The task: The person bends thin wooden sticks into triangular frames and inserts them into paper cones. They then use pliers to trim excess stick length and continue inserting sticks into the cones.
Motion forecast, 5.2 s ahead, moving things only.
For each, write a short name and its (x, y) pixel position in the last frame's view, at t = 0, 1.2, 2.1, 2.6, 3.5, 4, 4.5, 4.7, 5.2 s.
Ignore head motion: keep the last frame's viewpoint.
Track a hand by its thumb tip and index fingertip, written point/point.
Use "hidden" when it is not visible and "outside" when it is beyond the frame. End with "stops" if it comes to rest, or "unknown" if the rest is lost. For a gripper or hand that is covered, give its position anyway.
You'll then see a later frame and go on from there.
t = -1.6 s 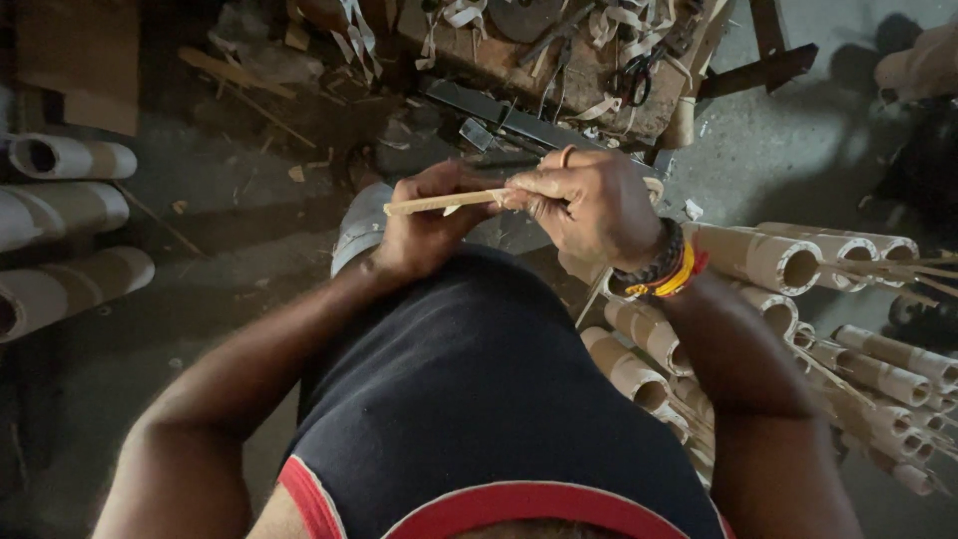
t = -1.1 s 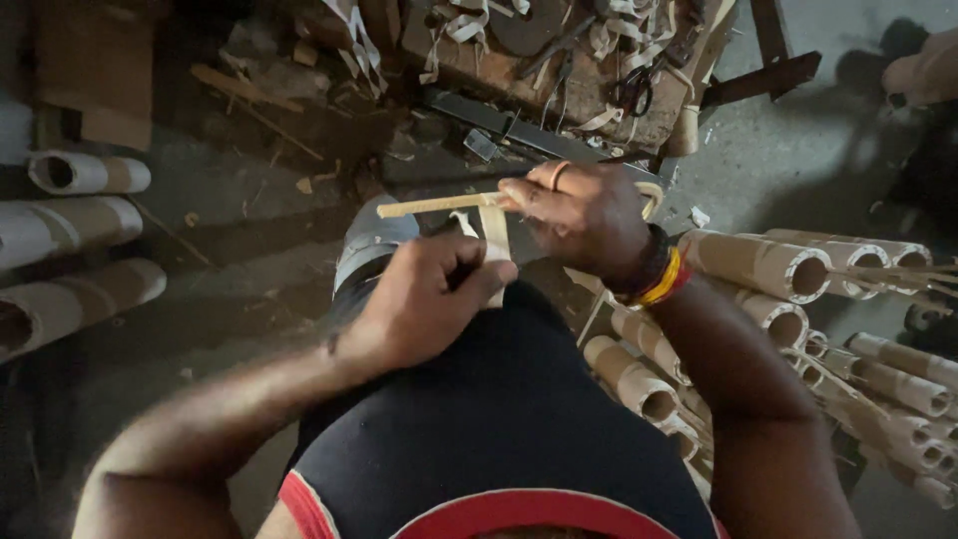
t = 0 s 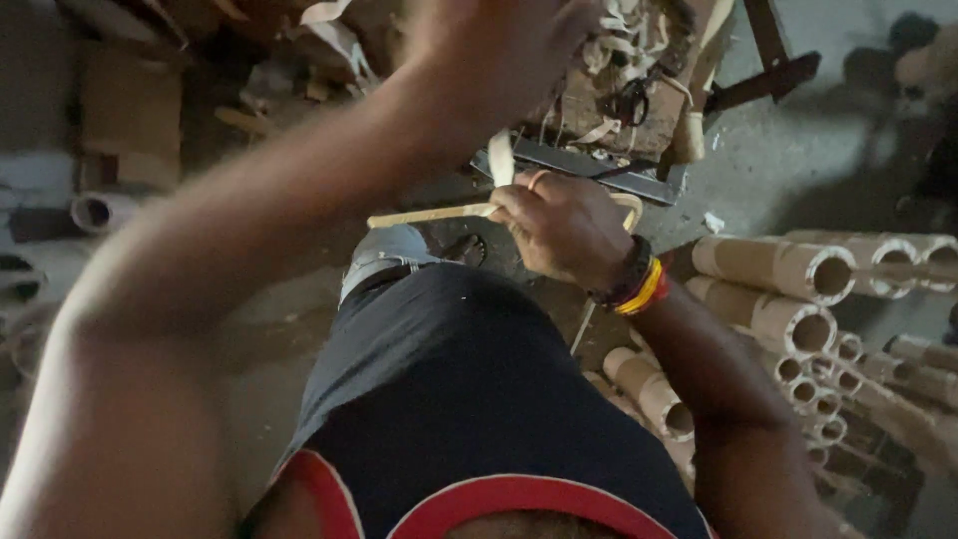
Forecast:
bent thin wooden stick: (472, 210) (595, 190) (581, 191) (588, 205) (594, 192) (575, 196) (565, 208) (576, 209) (576, 197)
white tape strip: (501, 157) (495, 225) (521, 239) (545, 257) (515, 247) (472, 165) (484, 205) (481, 227) (500, 236)
left hand: (583, 62)/(550, 57) (454, 221)/(478, 201) (466, 213)/(486, 195) (468, 231)/(497, 198) (471, 221)/(483, 192) (466, 216)/(475, 195) (467, 232)/(476, 211) (474, 234)/(480, 212) (472, 222)/(478, 202)
right hand: (500, 221)/(500, 200) (495, 231)/(492, 209) (573, 293)/(555, 268) (598, 303)/(612, 294) (540, 248)/(537, 245) (613, 203)/(589, 209) (619, 203)/(591, 220) (604, 245)/(594, 246) (487, 263)/(511, 215)

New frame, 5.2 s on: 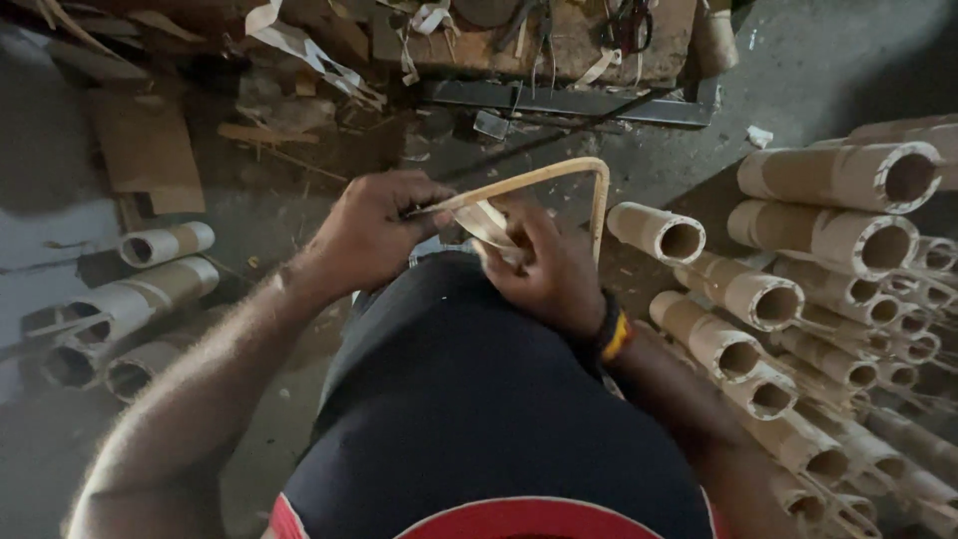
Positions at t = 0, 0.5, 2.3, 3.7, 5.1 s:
bent thin wooden stick: (557, 169) (558, 160) (582, 190) (564, 170) (557, 175)
white tape strip: (485, 225) (512, 238) (530, 161) (523, 218) (525, 230)
left hand: (452, 217)/(456, 193) (457, 210)/(462, 191) (464, 242)/(475, 208) (476, 213)/(479, 184) (481, 219)/(488, 193)
right hand: (477, 254)/(491, 201) (546, 275)/(563, 268) (566, 144)/(571, 132) (560, 259)/(562, 241) (623, 273)/(617, 253)

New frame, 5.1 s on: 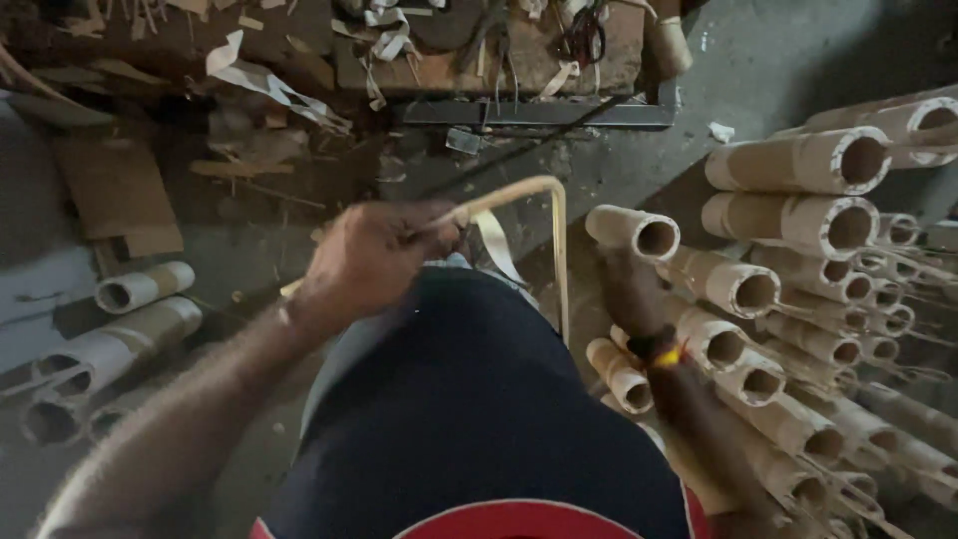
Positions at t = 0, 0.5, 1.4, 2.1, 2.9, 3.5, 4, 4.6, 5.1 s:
bent thin wooden stick: (521, 189) (525, 182) (530, 186) (549, 215) (537, 207) (534, 193) (538, 209) (530, 212) (526, 209)
white tape strip: (495, 244) (483, 212) (521, 247) (523, 189) (522, 236) (527, 236) (566, 225) (514, 222) (505, 185)
left hand: (452, 237)/(456, 212) (452, 227)/(454, 200) (464, 231)/(466, 208) (477, 262)/(474, 229) (475, 239)/(489, 211) (480, 226)/(491, 200) (482, 228)/(486, 207) (470, 246)/(498, 207) (472, 240)/(497, 198)
right hand: (601, 276)/(593, 257) (457, 245)/(495, 202) (535, 295)/(565, 278) (539, 164)/(558, 145) (582, 242)/(583, 226) (556, 267)/(558, 255) (628, 224)/(633, 216) (601, 193)/(604, 165) (552, 211)/(574, 156)

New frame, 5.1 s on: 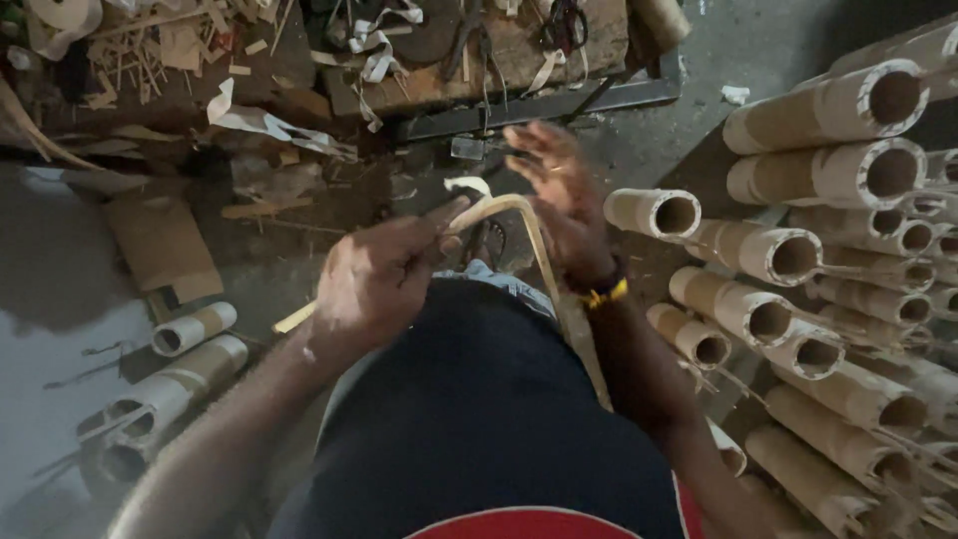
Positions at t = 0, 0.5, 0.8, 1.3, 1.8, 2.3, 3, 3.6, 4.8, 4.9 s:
bent thin wooden stick: (494, 205) (496, 205) (494, 203) (492, 228) (512, 210) (515, 195) (518, 238) (508, 220) (512, 216) (519, 227)
white tape strip: (469, 186) (507, 188) (511, 165) (490, 244) (498, 221) (523, 229) (525, 224) (490, 217) (526, 239) (528, 240)
left hand: (446, 244)/(463, 199) (462, 246)/(465, 193) (457, 247)/(457, 192) (439, 255)/(458, 211) (469, 237)/(489, 226) (476, 224)/(491, 201) (479, 278)/(488, 234) (471, 246)/(484, 217) (488, 241)/(495, 211) (488, 252)/(501, 220)
right hand: (522, 204)/(536, 146) (502, 194)/(504, 180) (503, 190)/(512, 189) (517, 238)/(510, 231) (502, 246)/(571, 193) (551, 256)/(550, 257) (527, 235)/(517, 234) (526, 248)/(540, 214) (548, 257)/(545, 241) (562, 244)/(560, 234)

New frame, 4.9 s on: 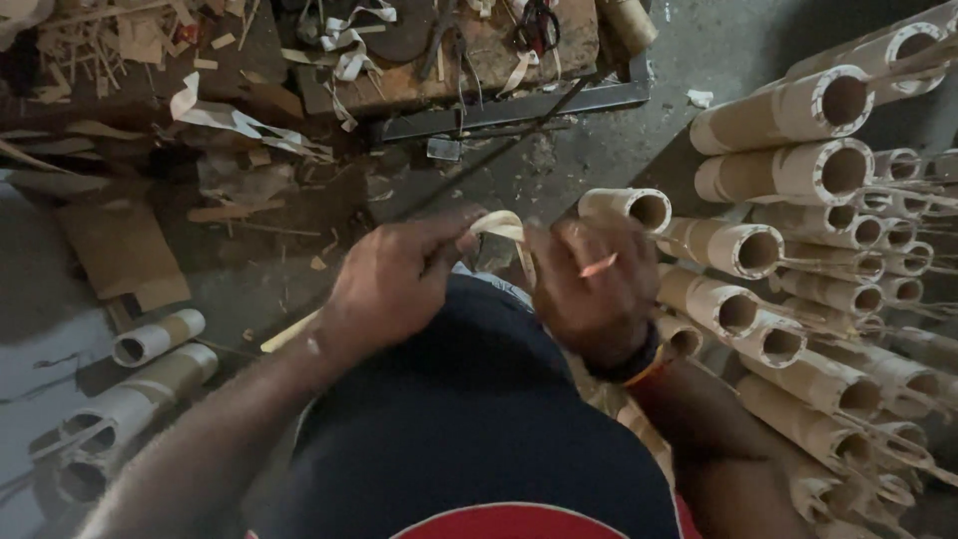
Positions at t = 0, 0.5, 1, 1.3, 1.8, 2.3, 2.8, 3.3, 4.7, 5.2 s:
bent thin wooden stick: (497, 219) (484, 266) (489, 222) (487, 213) (501, 219) (493, 255) (498, 253) (496, 224) (495, 204) (490, 206)
white tape strip: (506, 231) (472, 270) (476, 228) (491, 227) (511, 222) (475, 258) (476, 253) (488, 235) (500, 209) hidden
left hand: (467, 244)/(479, 212) (450, 292)/(466, 255) (467, 241)/(483, 215) (476, 226)/(487, 208) (483, 238)/(494, 210) (469, 278)/(496, 235) (470, 255)/(489, 220) (480, 227)/(489, 201) (497, 215)/(498, 192) (468, 232)/(470, 216)
right hand: (540, 235)/(537, 224) (490, 273)/(470, 282) (480, 253)/(497, 199) (472, 233)/(514, 181) (537, 229)/(546, 223) (492, 261)/(470, 269) (485, 243)/(461, 242) (467, 265)/(510, 192) (519, 221)/(519, 215) (472, 32)/(482, 3)

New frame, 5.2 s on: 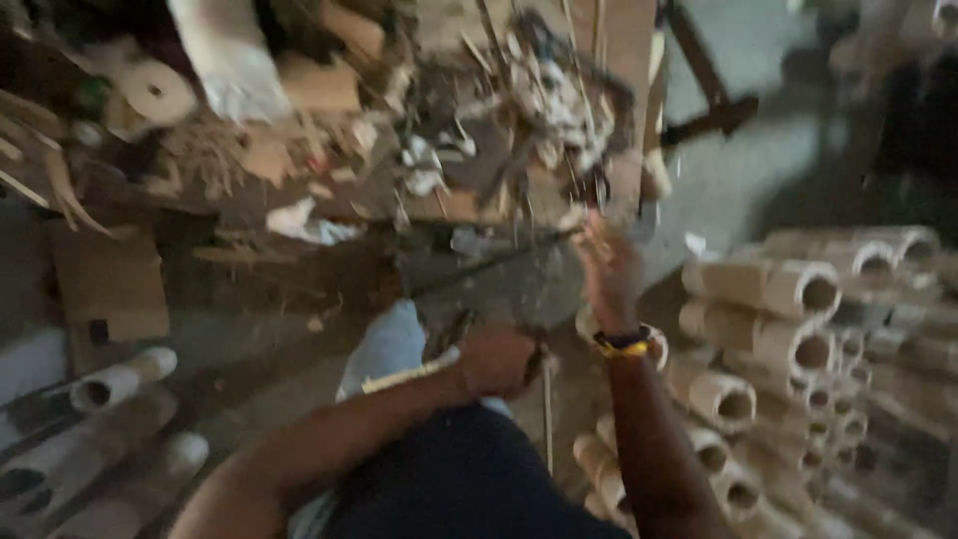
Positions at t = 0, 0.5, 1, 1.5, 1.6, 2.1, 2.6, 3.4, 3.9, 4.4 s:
bent thin wooden stick: (545, 367) (536, 352) (527, 338) (519, 325) (525, 353) (528, 363) (542, 382) (558, 390) (557, 388) (571, 391)
white tape strip: hidden hidden hidden hidden hidden (520, 354) (531, 370) (550, 382) hidden hidden
left hand: (522, 388)/(523, 369) (493, 331)/(500, 319) (485, 303)/(492, 294) (504, 335)/(510, 322) (513, 340)/(519, 326) (531, 367)/(535, 352) (550, 400)/(556, 375) (541, 397)/(547, 355) (472, 432)/(454, 420) (438, 461)/(428, 447)
right hand: (576, 237)/(585, 210) outside outside (562, 244)/(555, 240) (582, 319)/(574, 314) (535, 357)/(526, 350) (531, 376)/(517, 382) (576, 400)/(555, 419) (615, 384)/(576, 415) (636, 370)/(622, 387)

